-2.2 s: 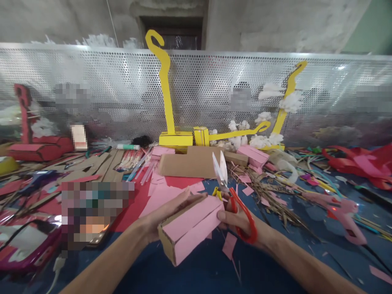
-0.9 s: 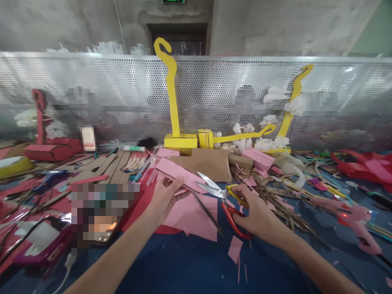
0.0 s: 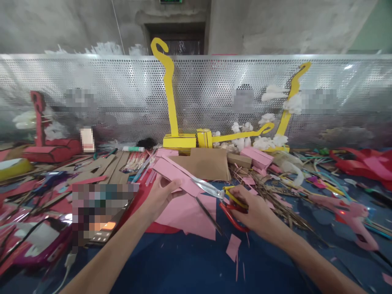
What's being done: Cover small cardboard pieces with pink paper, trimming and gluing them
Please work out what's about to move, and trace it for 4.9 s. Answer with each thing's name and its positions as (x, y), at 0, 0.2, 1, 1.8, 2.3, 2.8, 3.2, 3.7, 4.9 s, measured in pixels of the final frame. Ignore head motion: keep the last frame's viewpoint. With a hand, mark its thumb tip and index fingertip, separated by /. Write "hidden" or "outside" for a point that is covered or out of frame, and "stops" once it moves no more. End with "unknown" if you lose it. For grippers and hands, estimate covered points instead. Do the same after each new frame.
small cardboard box covered in pink paper: (178, 176) (179, 177) (176, 178) (179, 180) (180, 181) (183, 183) (185, 184) (189, 187) (194, 193)
left hand: (182, 179)/(176, 171) (183, 180)/(178, 167) (184, 184)/(180, 163) (185, 186)/(178, 166) (186, 189)/(182, 169) (189, 191)/(185, 170) (192, 193)/(187, 172) (195, 198)/(192, 175) (200, 203)/(198, 191)
right hand: (232, 208)/(228, 196) (229, 205)/(228, 191) (230, 206)/(228, 195) (224, 209)/(227, 195) (226, 210)/(233, 203) (223, 208)/(229, 195) (223, 208)/(233, 201) (223, 207)/(229, 196) (223, 205)/(231, 200)

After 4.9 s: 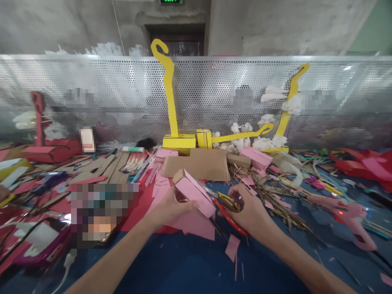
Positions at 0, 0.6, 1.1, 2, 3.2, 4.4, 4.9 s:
small cardboard box covered in pink paper: (194, 193) (187, 180) (179, 171) (193, 186) (196, 191) stops
scissors with red and yellow handles: (220, 202) (224, 190) (222, 194) (217, 196) (218, 196) (216, 198) (224, 189)
left hand: (200, 203)/(198, 190) (186, 182)/(185, 177) (173, 172)/(173, 170) (190, 187)/(188, 177) (193, 195)/(192, 181) (196, 202)/(194, 183) (193, 195)/(192, 180)
right hand: (222, 205)/(230, 200) (223, 206)/(230, 199) (224, 210)/(229, 201) (224, 209)/(225, 201) (225, 207)/(227, 201) (227, 209)/(228, 203) (225, 202)/(226, 192)

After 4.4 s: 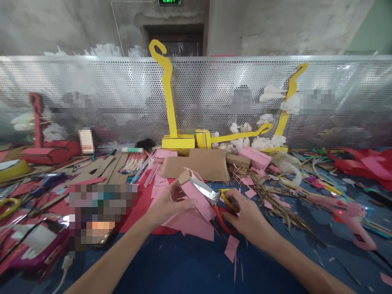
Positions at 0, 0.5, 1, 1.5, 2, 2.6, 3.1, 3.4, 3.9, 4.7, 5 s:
small cardboard box covered in pink paper: (196, 194) (196, 193) (186, 198) (181, 203) (177, 205) (177, 206) (177, 206) (177, 207) (178, 208) (181, 205) (182, 207)
scissors with red and yellow handles: (216, 198) (223, 189) (219, 194) (220, 194) (220, 195) (220, 195) (220, 194) (221, 195) (221, 196) (230, 190) (223, 194)
left hand: (195, 203)/(193, 184) (192, 196)/(191, 181) (182, 185)/(194, 187) (179, 184)/(197, 193) (177, 187)/(191, 201) (177, 187)/(189, 202) (177, 189)/(189, 203) (178, 188)/(189, 202) (180, 190)/(190, 205) (183, 190)/(191, 193) (188, 196)/(194, 185)
right hand: (226, 210)/(227, 203) (224, 203)/(225, 192) (221, 205)/(223, 199) (222, 203)/(225, 195) (225, 206)/(225, 195) (226, 206)/(226, 194) (226, 204)/(228, 193) (226, 205)/(228, 194) (229, 205)/(230, 199) (225, 201)/(234, 193) (221, 206)/(229, 193)

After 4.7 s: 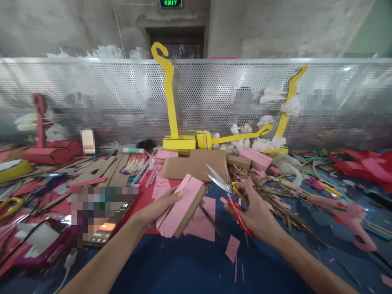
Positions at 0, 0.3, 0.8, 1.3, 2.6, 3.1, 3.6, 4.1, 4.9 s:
small cardboard box covered in pink paper: (182, 206) (183, 207) (182, 206) (183, 206) (185, 210) (186, 209) (186, 208) (183, 206) (187, 199)
scissors with red and yellow handles: (230, 190) (223, 195) (221, 199) (221, 200) (221, 202) (223, 201) (232, 190) (225, 192) (227, 190)
left hand: (184, 190)/(192, 193) (189, 197)/(194, 186) (190, 193)/(194, 182) (193, 197)/(197, 183) (195, 200)/(200, 190) (195, 201)/(200, 188) (194, 194)/(200, 184) (187, 183)/(191, 181) (194, 200)/(191, 184)
right hand: (226, 202)/(235, 194) (222, 206)/(229, 194) (223, 208)/(229, 196) (224, 208)/(229, 196) (227, 210)/(229, 201) (229, 207)/(231, 202) (226, 199)/(237, 193) (223, 203)/(230, 192) (223, 201)/(230, 190)

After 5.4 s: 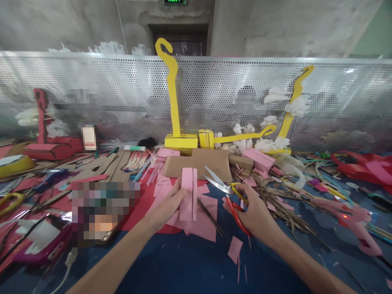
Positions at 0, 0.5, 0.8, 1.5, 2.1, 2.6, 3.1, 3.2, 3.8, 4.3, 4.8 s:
small cardboard box covered in pink paper: (189, 194) (189, 194) (187, 195) (187, 192) (186, 189) (184, 187) (178, 184) (179, 185) (184, 188) stops
scissors with red and yellow handles: (228, 190) (227, 192) (226, 192) (226, 192) (223, 194) (221, 194) (216, 205) (213, 210) (212, 212) (217, 204) (213, 213)
left hand: (189, 188)/(194, 179) (195, 189)/(190, 173) (195, 189)/(188, 173) unknown
right hand: (225, 202)/(232, 192) (225, 202)/(231, 192) (225, 202)/(232, 192) (226, 202)/(231, 192) (227, 205)/(229, 193) (229, 207)/(228, 193) (223, 219)/(223, 202) (221, 221)/(220, 204) (225, 225)/(218, 210) (222, 214)/(224, 203) (218, 222)/(220, 209)

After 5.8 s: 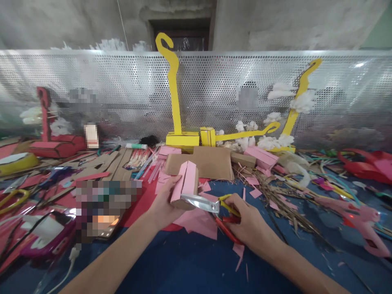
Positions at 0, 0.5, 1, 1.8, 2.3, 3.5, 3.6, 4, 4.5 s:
small cardboard box covered in pink paper: (185, 185) (181, 183) (179, 178) (181, 174) (184, 182) (188, 185) stops
scissors with red and yellow handles: (216, 207) (223, 199) (220, 201) (221, 200) (220, 206) (222, 210) stops
left hand: (183, 175)/(196, 177) (179, 171)/(187, 175) (178, 167)/(185, 171) (185, 174)/(184, 171) (190, 177)/(184, 178) (192, 183)/(190, 179) stops
right hand: (225, 218)/(225, 210) (223, 209)/(231, 198) (221, 210)/(228, 198) (222, 208)/(228, 197) (226, 210)/(227, 199) (234, 211)/(230, 208) (234, 211)/(231, 209) (225, 211)/(229, 203) (229, 210)/(230, 205)

